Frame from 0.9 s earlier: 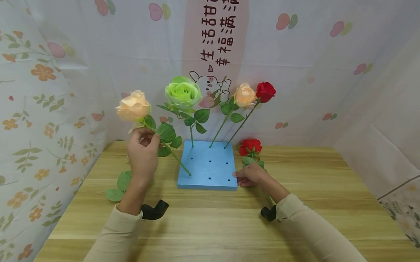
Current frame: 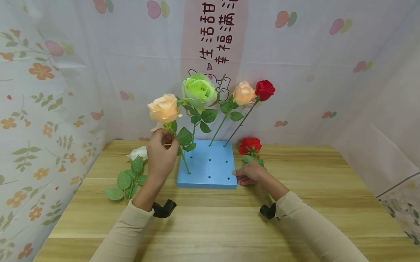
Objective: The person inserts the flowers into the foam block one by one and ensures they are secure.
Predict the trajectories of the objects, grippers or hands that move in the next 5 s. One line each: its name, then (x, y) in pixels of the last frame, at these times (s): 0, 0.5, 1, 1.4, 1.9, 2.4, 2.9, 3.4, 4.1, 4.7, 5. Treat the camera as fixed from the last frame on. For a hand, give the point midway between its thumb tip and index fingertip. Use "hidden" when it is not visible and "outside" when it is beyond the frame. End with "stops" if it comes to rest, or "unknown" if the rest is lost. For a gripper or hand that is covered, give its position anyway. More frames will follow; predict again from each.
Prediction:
white rose with leafy stem: (132, 183) (132, 183) (132, 183) (132, 183) (130, 185) (134, 185) (132, 185) (132, 169) (126, 153) (182, 139) (194, 143)
left hand: (176, 137) (173, 137) (160, 140) (128, 151) (136, 178) (136, 189) (134, 179) (133, 163) (140, 157) (186, 140) (194, 142)

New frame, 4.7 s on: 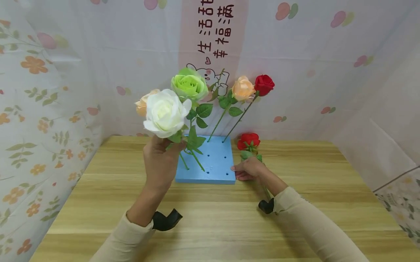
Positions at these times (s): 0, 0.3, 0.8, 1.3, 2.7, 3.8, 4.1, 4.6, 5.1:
white rose with leafy stem: (179, 135) (192, 140) (195, 141) (198, 138) (188, 137) stops
left hand: (183, 136) (193, 139) (196, 140) (198, 141) (184, 142) (172, 169) (175, 174) (179, 175) (179, 175)
right hand: (234, 170) (235, 171) (234, 171) (234, 171) (243, 160) (265, 168) (262, 172) (267, 175) (264, 173)

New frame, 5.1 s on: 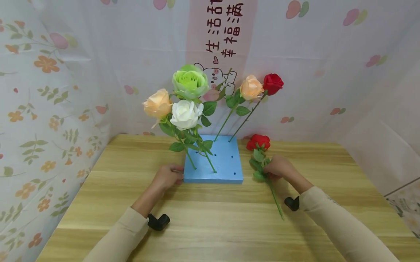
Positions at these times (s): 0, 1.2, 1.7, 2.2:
wide red rose with leafy stem: (264, 170) (270, 125) (256, 127) (255, 127)
right hand: (270, 174) (266, 137) (253, 145) (252, 144)

